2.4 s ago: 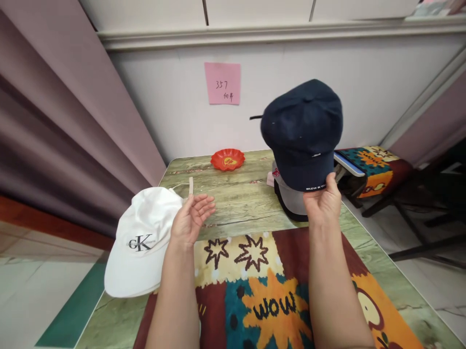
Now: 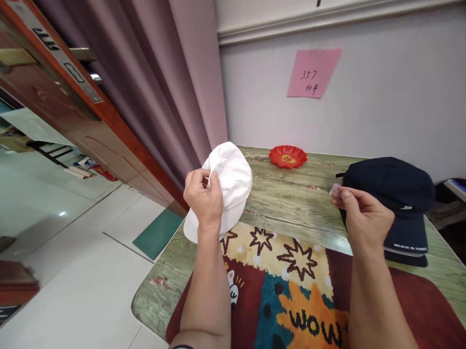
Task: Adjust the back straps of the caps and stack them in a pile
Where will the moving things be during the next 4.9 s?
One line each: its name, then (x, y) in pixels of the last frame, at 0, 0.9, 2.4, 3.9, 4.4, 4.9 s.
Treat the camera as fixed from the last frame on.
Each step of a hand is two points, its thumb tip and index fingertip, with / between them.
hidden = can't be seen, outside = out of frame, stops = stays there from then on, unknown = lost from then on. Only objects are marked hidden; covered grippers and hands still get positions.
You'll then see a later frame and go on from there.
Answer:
white CK cap: (226, 184) (318, 213) (321, 198) (301, 205) (297, 203) (295, 203)
right hand: (344, 191)/(339, 188) (372, 190)/(327, 179) (357, 190)/(366, 180) (327, 200)/(322, 202) (304, 201)/(301, 204) (301, 201)/(295, 198)

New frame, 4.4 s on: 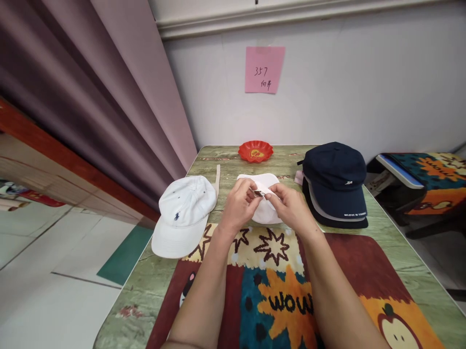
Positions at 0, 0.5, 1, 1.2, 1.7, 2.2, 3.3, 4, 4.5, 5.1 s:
left hand: (258, 197)/(258, 193) (265, 193)/(256, 192) (262, 190)/(255, 192) (260, 188)/(254, 191) (261, 190)/(255, 191) (261, 190)/(255, 191) (262, 192)/(257, 193) (258, 191)/(255, 191) (257, 192)/(255, 192) (262, 196)/(260, 196)
right hand: (268, 195)/(266, 198) (265, 195)/(261, 193) (271, 190)/(268, 192) (278, 189)/(275, 193) (271, 190)/(269, 195) (270, 193)/(269, 197) (274, 195)/(273, 197) (293, 183)/(284, 184) (277, 197)/(274, 197) (274, 196)/(269, 196)

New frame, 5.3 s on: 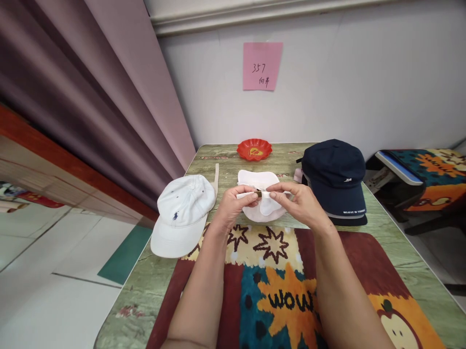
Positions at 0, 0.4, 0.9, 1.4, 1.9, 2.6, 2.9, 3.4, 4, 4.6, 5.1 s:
white CK cap: (261, 197) (261, 197) (262, 198) (261, 199) (261, 199) (265, 202) (266, 196) (263, 207) (267, 201) (266, 207) (271, 229)
left hand: (260, 195)/(258, 195) (260, 196)/(257, 189) (255, 201)/(254, 197) (251, 200)/(251, 200) (249, 196)/(250, 195) (242, 196)/(246, 191) (228, 184)/(233, 176) (222, 178)/(241, 170) (232, 188)/(232, 172) (231, 190)/(234, 183) (247, 197)/(252, 205)
right hand: (270, 196)/(266, 193) (268, 197)/(263, 197) (278, 188)/(272, 192) (274, 194)/(269, 193) (284, 188)/(277, 189) (287, 198)/(280, 192) (296, 179)/(286, 173) (295, 178)/(288, 178) (292, 184)/(290, 178) (294, 181)/(294, 183) (278, 189)/(278, 190)

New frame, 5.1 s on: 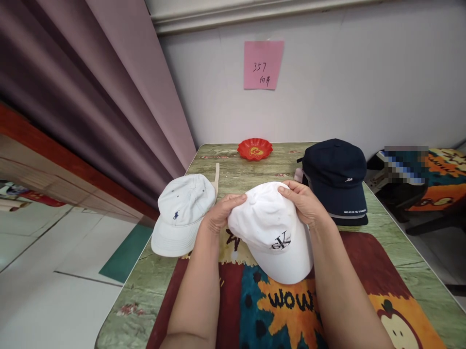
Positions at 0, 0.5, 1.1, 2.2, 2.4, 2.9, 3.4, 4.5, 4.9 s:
white CK cap: (271, 229) (269, 230) (288, 197) (348, 155) (339, 167) (338, 168) (339, 176) stops
white polo-logo cap: (181, 213) (181, 213) (181, 213) (181, 213) (181, 213) (181, 213) (181, 213) (184, 210) (190, 197)
left hand: (247, 197)/(252, 204) (236, 190)/(242, 192) (258, 200)/(262, 197) (256, 185)/(257, 186) (257, 185)/(258, 187) (255, 186)/(256, 187) (252, 186)/(252, 188) (179, 197)/(181, 198) (187, 180)/(187, 184)
right hand: (278, 189)/(279, 190) (282, 197)/(277, 191) (318, 173)/(309, 167) (379, 177)/(380, 173) (375, 183)/(390, 183) (330, 179)/(356, 166) (330, 180)/(369, 169) (298, 178)/(296, 175) (275, 185)/(273, 185)

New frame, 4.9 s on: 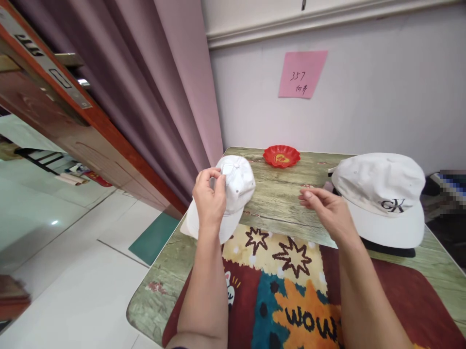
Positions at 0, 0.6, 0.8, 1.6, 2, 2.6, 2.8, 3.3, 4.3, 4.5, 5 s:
white polo-logo cap: (226, 192) (308, 212) (312, 229) (300, 199) (297, 207) (292, 210) (294, 207) stops
left hand: (221, 177)/(221, 181) (268, 178)/(268, 183) (269, 181)/(277, 194) (272, 191)/(273, 189) (276, 201)/(285, 198) (285, 219)/(281, 206) (284, 206)/(281, 201) (281, 197)/(281, 193) (288, 200)/(280, 198) stops
right hand: (306, 193)/(302, 192) (354, 184)/(318, 173) (356, 185)/(315, 175) (323, 199)/(319, 196) (322, 191)/(315, 185) (293, 212)/(293, 208) (307, 203)/(304, 200) (307, 194)/(303, 190) (296, 198)/(297, 201) (298, 199)/(297, 203) (294, 199)/(291, 200)

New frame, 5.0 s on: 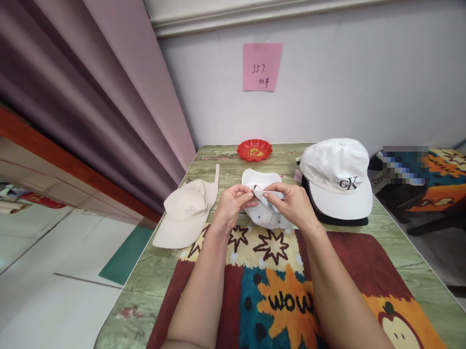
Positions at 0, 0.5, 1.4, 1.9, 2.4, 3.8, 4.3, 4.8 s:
left hand: (257, 194)/(251, 193) (261, 195)/(253, 193) (263, 202)/(259, 196) (260, 199)/(256, 194) (263, 202)/(261, 193) (250, 192)/(254, 201) (255, 202)/(253, 205) (254, 203)/(251, 206)
right hand: (265, 194)/(263, 195) (266, 196)/(264, 198) (269, 200)/(268, 204) (279, 198)/(278, 205) (273, 202)/(274, 206) (273, 197)/(272, 203) stops

